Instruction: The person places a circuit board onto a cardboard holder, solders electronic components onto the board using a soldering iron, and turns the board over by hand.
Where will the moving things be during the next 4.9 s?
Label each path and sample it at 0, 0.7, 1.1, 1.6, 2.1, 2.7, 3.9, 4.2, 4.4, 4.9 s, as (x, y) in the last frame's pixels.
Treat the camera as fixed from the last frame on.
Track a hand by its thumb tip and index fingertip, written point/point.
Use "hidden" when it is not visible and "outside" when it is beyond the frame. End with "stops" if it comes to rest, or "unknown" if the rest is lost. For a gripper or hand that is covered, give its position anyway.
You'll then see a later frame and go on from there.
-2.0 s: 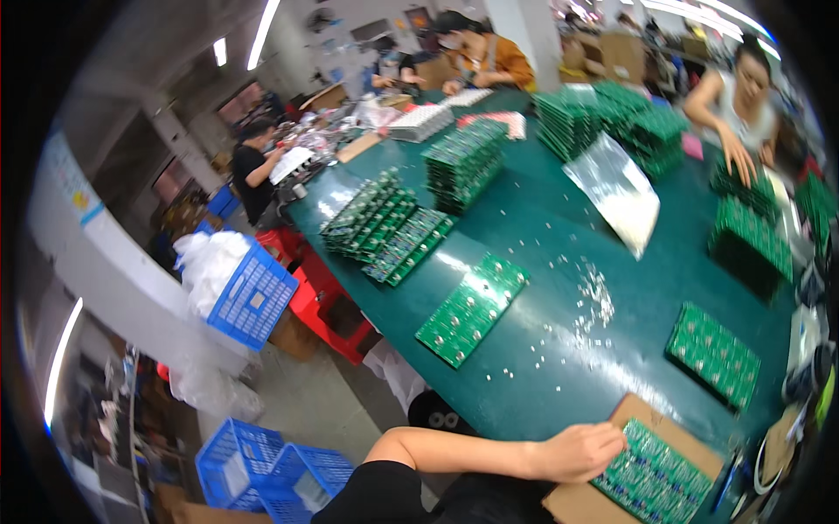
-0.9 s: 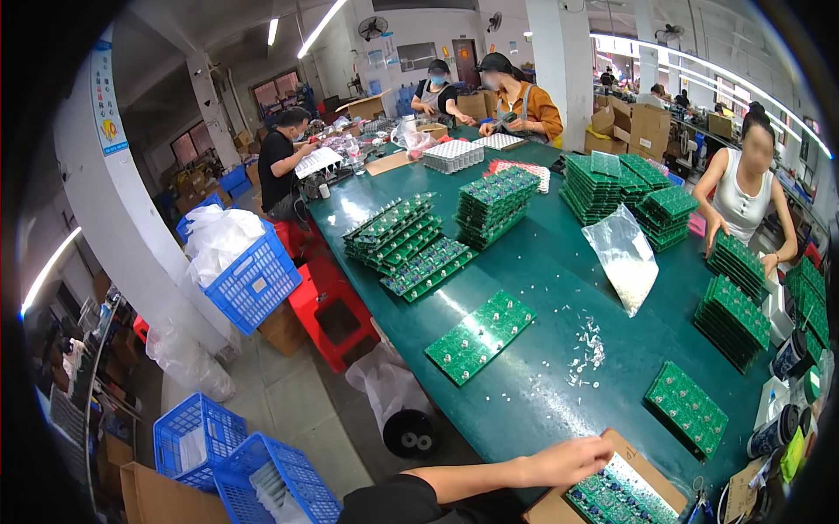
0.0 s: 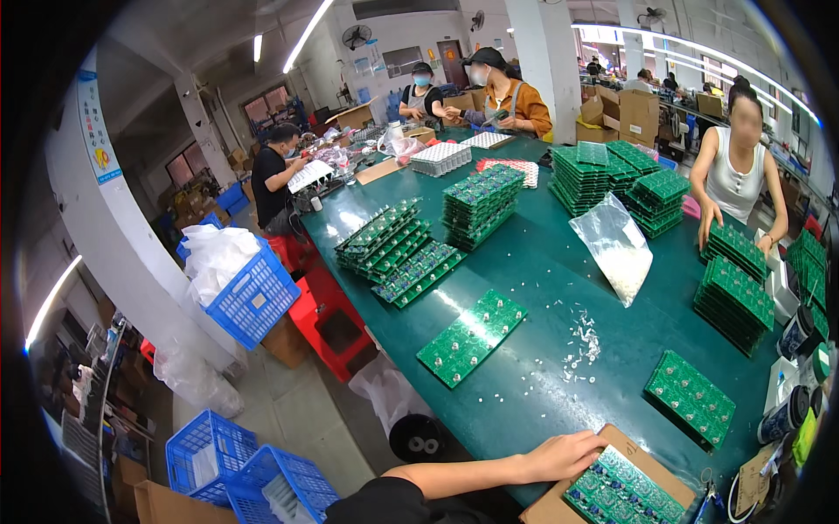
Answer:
green circuit board panel: (624, 493) (624, 493) (626, 496) (647, 501) (629, 515) (630, 507) (638, 464) (474, 324) (466, 329) (471, 333)
left hand: (597, 454)/(607, 441) (597, 455)/(608, 440) (599, 460)/(609, 444) (599, 448)/(606, 435) (590, 439)/(597, 431) (589, 430)/(596, 427) (578, 438)/(597, 425) (457, 305)/(462, 292) (453, 313)/(456, 305) (457, 320)/(457, 308)

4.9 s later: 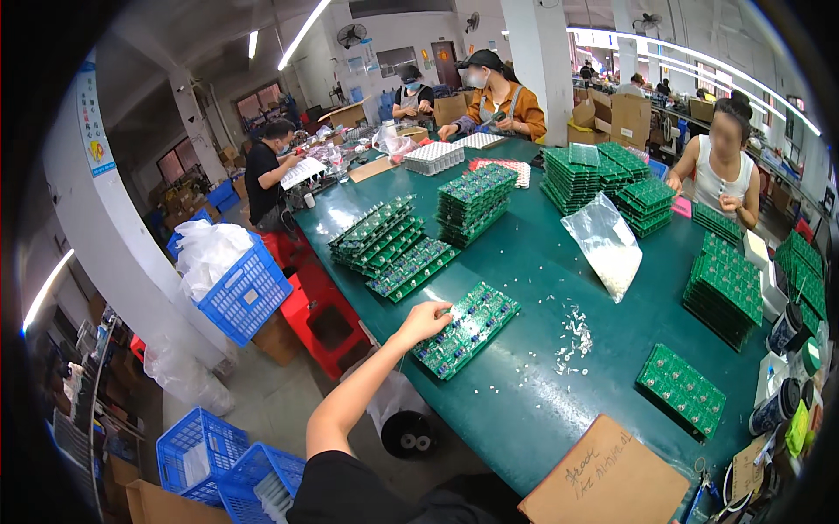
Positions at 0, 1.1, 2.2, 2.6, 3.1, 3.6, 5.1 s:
green circuit board panel: (682, 389) (682, 389) (662, 394) (660, 415) (656, 445) (649, 478) (607, 508)
cardboard holder with red foam backing: (606, 487) (611, 512) (662, 512) (627, 478) (606, 489) (626, 503) (608, 499)
soldering iron: hidden outside hidden (715, 523) outside (729, 497) (601, 509)
thin solder wire: hidden (522, 427) (507, 439) (438, 481) hidden hidden hidden
left hand: (452, 316)/(450, 304) (646, 358)/(635, 355) (622, 373)/(616, 373) (573, 440)/(580, 428) (547, 452)/(557, 434) (561, 442)/(586, 427) (588, 442)/(590, 435)

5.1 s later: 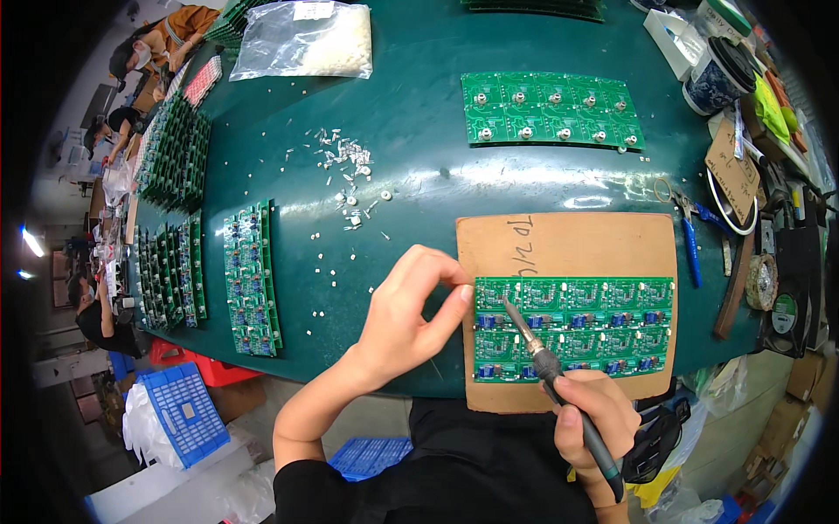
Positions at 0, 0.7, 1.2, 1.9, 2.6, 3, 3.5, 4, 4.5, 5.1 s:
soldering iron: (556, 380) (534, 370) (571, 371) (579, 370) (629, 376) (622, 366) (633, 364) (658, 364) (665, 363) (685, 335)
left hand: (464, 289)/(456, 279) (473, 294)/(471, 291) (474, 294)/(476, 289) (519, 295)/(525, 288) (534, 299)/(540, 288) (557, 294)/(565, 287) (558, 294)/(570, 289) (594, 294)/(603, 284) stops
right hand: (560, 403)/(562, 379) (534, 391)/(534, 365) (568, 393)/(571, 369) (578, 388)/(580, 364) (632, 394)/(633, 372) (618, 382)/(621, 360) (634, 382)/(636, 361) (658, 381)/(659, 360) (662, 381)/(664, 361) (696, 347)/(682, 335)

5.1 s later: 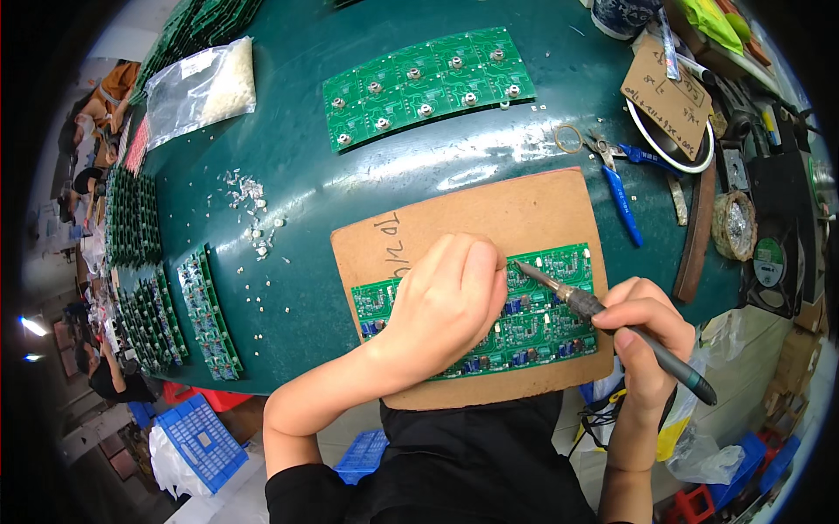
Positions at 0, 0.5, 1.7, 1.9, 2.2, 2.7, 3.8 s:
soldering iron: (606, 320) (653, 301) (634, 335) (716, 328) (705, 336) (441, 429) (476, 421)
left hand: (489, 273)/(494, 267) (487, 280)/(493, 268) (542, 265)/(550, 258) (540, 268)/(550, 264) (483, 274)/(498, 265) (367, 346)/(365, 348) (378, 342)/(375, 340)
right hand: (620, 336)/(605, 318) (676, 324)/(652, 303) (650, 350)/(642, 330) (712, 322)/(713, 301) (693, 332)/(704, 312) (448, 443)/(445, 429) (477, 439)/(477, 422)

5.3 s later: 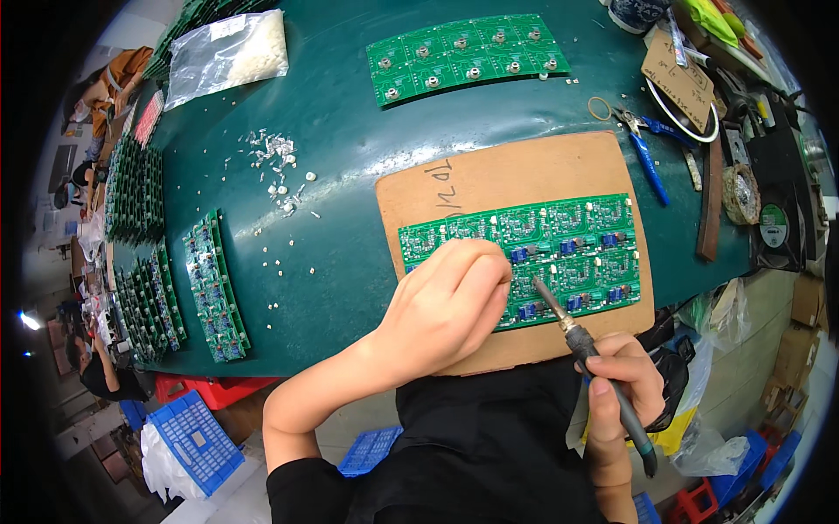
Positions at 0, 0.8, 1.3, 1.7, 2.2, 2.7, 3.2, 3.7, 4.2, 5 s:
soldering iron: (593, 363) (594, 360) (627, 352) (635, 355) (634, 347) (651, 342) (664, 337) (669, 334) (737, 278) (680, 287)
left hand: (496, 283)/(500, 274) (506, 282)/(516, 275) (501, 280)/(513, 273) (541, 276)/(554, 267) (548, 272)/(560, 264) (547, 273)/(565, 263) (584, 267)/(598, 258) (587, 266)/(605, 259) (584, 262)/(604, 257) (413, 257)/(402, 233)
right hand: (592, 376)/(594, 358) (591, 375)/(594, 355) (629, 375)/(628, 355) (636, 367)/(634, 352) (629, 363)/(631, 346) (648, 363)/(645, 347) (662, 357)/(662, 341) (669, 353)/(667, 337) (734, 257)/(738, 237) (633, 294)/(657, 279)

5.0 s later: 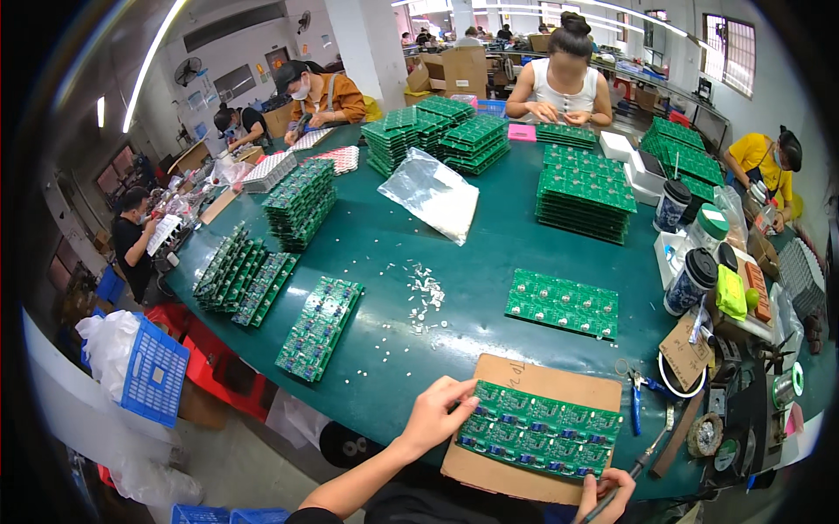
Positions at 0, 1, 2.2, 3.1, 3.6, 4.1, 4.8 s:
green circuit board panel: (539, 430) (515, 428) (532, 421) (544, 406) (290, 303) (315, 321) (320, 323)
soldering iron: (627, 481) (634, 437) (641, 434) (637, 458) (654, 451) (649, 466) (637, 329)
left hand: (474, 400)/(475, 385) (452, 381)/(452, 361) (422, 356)/(437, 354) (468, 402)/(489, 385) (294, 308)/(294, 305) (332, 324)/(319, 317) (498, 291)/(494, 288)
right hand: (592, 480)/(612, 472) (564, 457)/(587, 449) (600, 451)/(616, 439) (620, 445)/(640, 426) (635, 449)/(642, 440) (629, 464)/(638, 454) (624, 350)/(624, 343)

